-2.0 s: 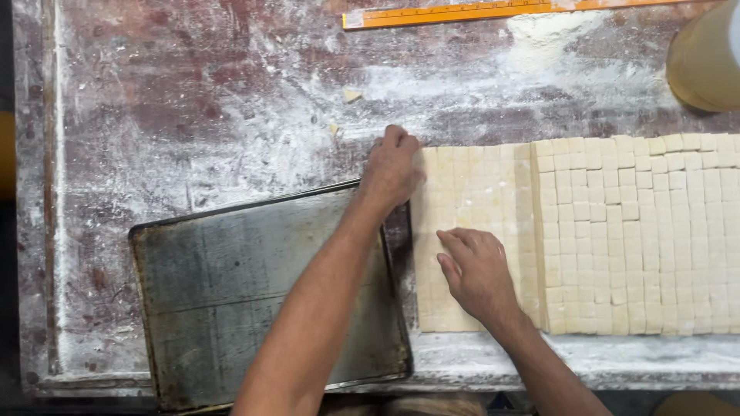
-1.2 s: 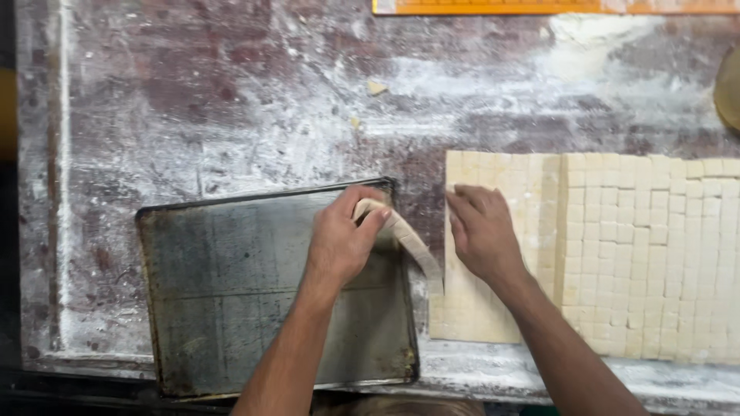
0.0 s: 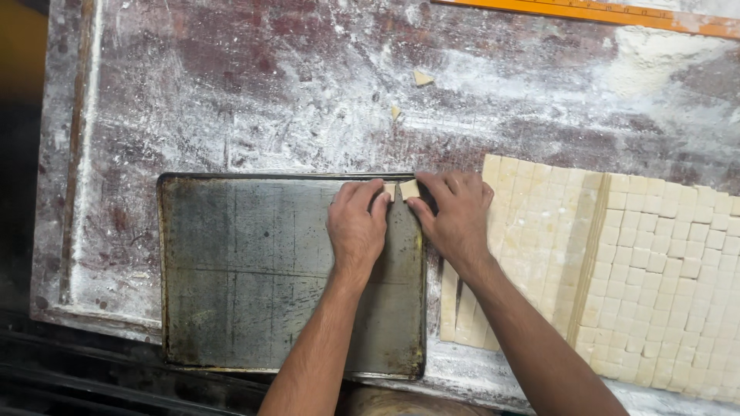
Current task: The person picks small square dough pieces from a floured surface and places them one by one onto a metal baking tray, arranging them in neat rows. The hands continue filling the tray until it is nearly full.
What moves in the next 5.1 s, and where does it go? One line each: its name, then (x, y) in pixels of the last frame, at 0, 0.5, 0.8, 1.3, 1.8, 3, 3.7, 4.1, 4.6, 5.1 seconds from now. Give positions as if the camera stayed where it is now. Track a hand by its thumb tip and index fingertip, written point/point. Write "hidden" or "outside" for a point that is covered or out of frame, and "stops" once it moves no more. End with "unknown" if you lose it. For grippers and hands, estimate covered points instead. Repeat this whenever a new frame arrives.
square dough piece: hidden hidden hidden (377, 211) (357, 190) stops
square dough piece: hidden hidden hidden (360, 211) hidden (330, 191) stops
square dough piece: hidden hidden hidden hidden hidden (385, 223) (314, 192) (310, 191) stops
square dough piece: hidden hidden hidden hidden hidden (372, 223) (331, 202) (308, 191) (283, 190) (283, 190)
left hand: (385, 194)/(382, 182) (450, 205)/(451, 180) (442, 213)/(443, 207) (372, 208)/(381, 198) (346, 186)/(346, 177) (396, 229)/(393, 218) (309, 184)/(312, 181) (311, 199)/(308, 183) (442, 280)/(442, 261) (339, 251)/(350, 241)
right hand: (409, 201)/(418, 178) (490, 216)/(494, 205) (455, 243)/(458, 223) (402, 220)/(404, 192) (370, 189)/(372, 178) (446, 260)/(459, 238) (327, 191)/(334, 180) (333, 203)/(338, 184) (444, 309)/(451, 291) (371, 266)/(367, 256)

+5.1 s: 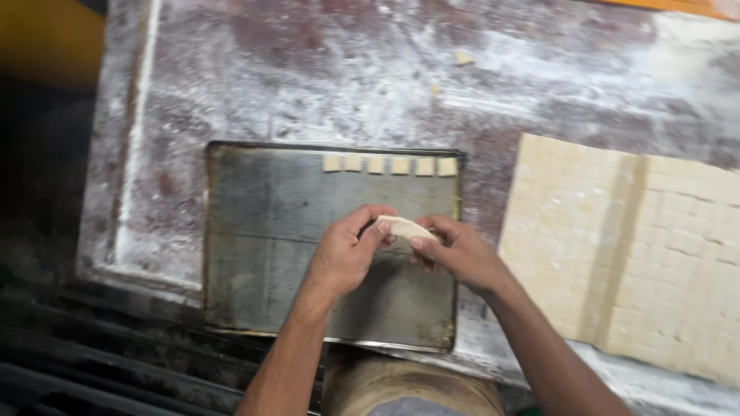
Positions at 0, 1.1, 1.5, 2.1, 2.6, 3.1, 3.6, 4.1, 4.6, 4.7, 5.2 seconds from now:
metal baking tray: (332, 245) (332, 245) (332, 245) (332, 245) (332, 245) (332, 245) (332, 245) (332, 245) (358, 246) (352, 250) (352, 250)
square dough piece: hidden hidden hidden hidden (277, 186) (220, 162) (233, 161) (239, 158) stops
left hand: (386, 221)/(395, 214) (294, 166)/(289, 162) (288, 182)/(291, 172) (277, 165)/(275, 162) (257, 164)/(258, 166) (223, 172)/(227, 170) (240, 171)/(238, 156) (232, 201)/(226, 193) (318, 188)/(312, 181) (439, 184)/(436, 181) (505, 179)/(502, 160)
right hand: (413, 239)/(407, 231) (317, 172)/(328, 163) (288, 193)/(297, 174) (304, 190)/(308, 178) (283, 194)/(280, 177) (250, 180)/(257, 178) (256, 177)/(255, 166) (272, 175)/(275, 159) (484, 218)/(488, 203) (519, 234)/(523, 224) (466, 317)/(460, 295)

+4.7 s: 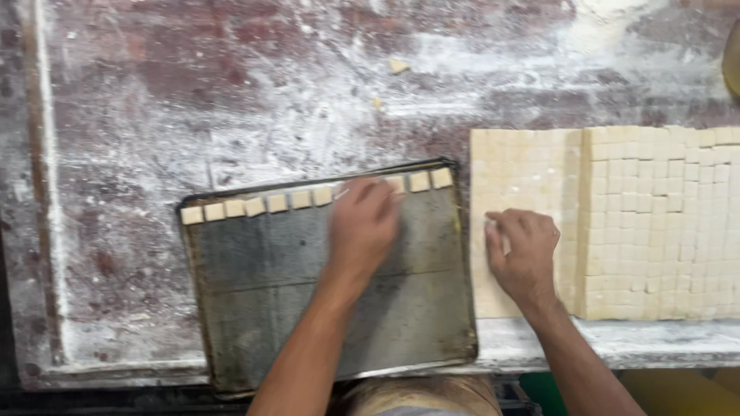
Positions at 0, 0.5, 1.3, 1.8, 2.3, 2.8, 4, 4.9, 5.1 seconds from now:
square dough piece: hidden hidden hidden (452, 224) (462, 229) (428, 217) hidden (428, 216) (428, 216)
square dough piece: hidden hidden hidden hidden (447, 232) (404, 218) stops
square dough piece: hidden hidden hidden (423, 222) (406, 213) hidden (386, 220) stops
left hand: (398, 195)/(394, 194) (461, 173)/(454, 154) (452, 196)/(443, 195) (420, 224)/(420, 215) (431, 222)/(430, 205) (382, 215)/(385, 207) (453, 202)/(455, 190) (397, 242)/(392, 230) (435, 245)/(438, 238)
right hand: (486, 225)/(487, 214) (454, 317)/(444, 296) (448, 219)/(437, 182) (453, 220)/(447, 217) (461, 219)/(450, 221) (428, 211)/(426, 203) (479, 232)/(476, 221) (446, 254)/(434, 243) (444, 248)/(441, 241)

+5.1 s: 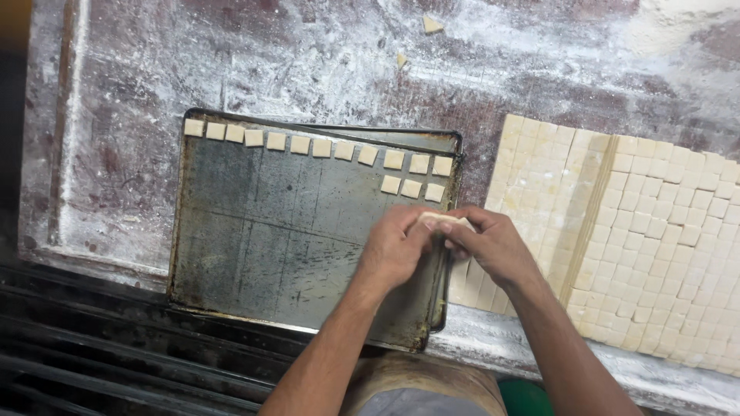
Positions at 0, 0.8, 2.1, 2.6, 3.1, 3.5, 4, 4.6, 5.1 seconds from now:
square dough piece: hidden hidden hidden hidden hidden hidden hidden (441, 276) (405, 268)
left hand: (432, 221)/(438, 216) (417, 218)/(407, 207) (418, 222)/(412, 209) (428, 243)/(427, 239) (393, 242)/(391, 236) (441, 280)/(439, 263) (379, 227)/(375, 222) (424, 260)/(426, 252) (375, 256)/(375, 245)
right hand: (441, 227)/(441, 221) (436, 227)/(434, 217) (443, 252)/(433, 222) (457, 260)/(447, 276) (436, 263)/(429, 262) (448, 243)/(434, 247) (428, 278)/(422, 285) (449, 275)/(438, 261) (404, 271)/(407, 263)

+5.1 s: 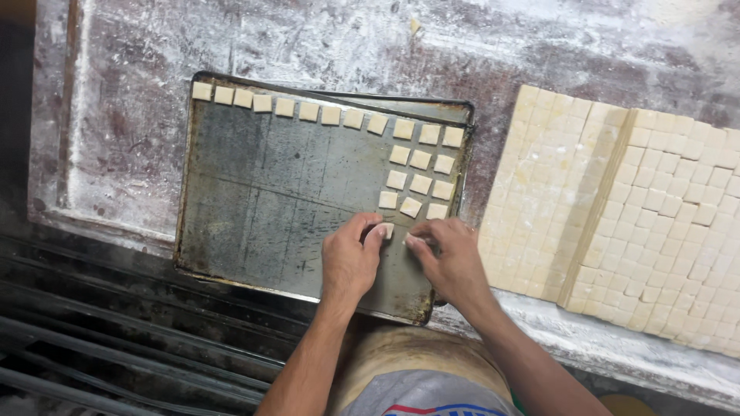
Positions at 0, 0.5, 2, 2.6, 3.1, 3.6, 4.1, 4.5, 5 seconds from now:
scored dough strip: (504, 179) (504, 179) (472, 210) (448, 300) (462, 282) (435, 276) (456, 305) (445, 292) (478, 304)
left hand: (380, 228)/(380, 218) (402, 219)/(405, 211) (467, 225)/(461, 206) (443, 301)/(443, 281) (464, 285)/(451, 246) (438, 283)/(443, 265) (459, 308)/(465, 292) (443, 296)/(443, 269) (484, 324)/(482, 298)
right hand: (409, 244)/(412, 236) (408, 240)/(406, 230) (500, 203)/(473, 174) (460, 314)/(456, 308) (468, 295)/(451, 274) (473, 292)/(465, 293) (484, 299)/(439, 254) (459, 304)/(446, 294) (489, 268)/(462, 281)

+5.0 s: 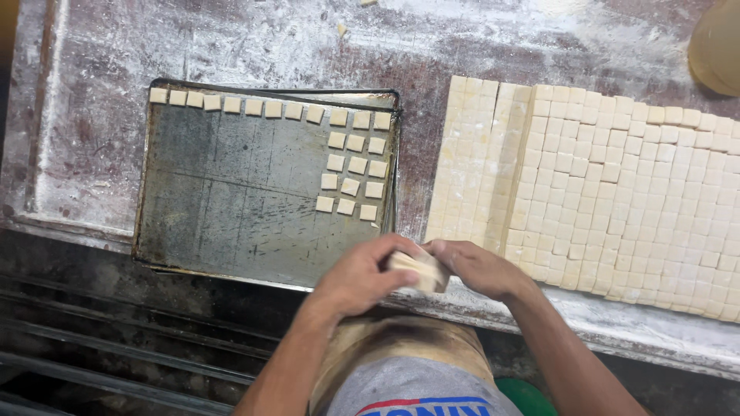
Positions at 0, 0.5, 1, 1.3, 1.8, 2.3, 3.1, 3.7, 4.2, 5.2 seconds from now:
square dough piece: hidden hidden hidden hidden hidden hidden (377, 266) (335, 220) stops
scored dough strip: (416, 272) (420, 270) (397, 259) (424, 289) (419, 288) (406, 264) (379, 270) (378, 260) (403, 279) hidden
left hand: (416, 284)/(418, 264) (422, 278)/(415, 252) (398, 270)/(397, 249) (433, 295)/(434, 264) (422, 294)/(424, 271) (405, 270)/(404, 249) (373, 267)/(377, 253) (369, 262)/(375, 249) (366, 277)/(366, 268) (324, 269)/(324, 264)
right hand: (430, 242)/(413, 262) (437, 231)/(417, 252) (443, 257)/(430, 264) (446, 224)/(419, 234) (438, 215)/(425, 212) (441, 271)/(429, 265) (374, 274)/(370, 252) (377, 266)/(377, 252) (385, 284)/(388, 270) (355, 291)/(361, 276)

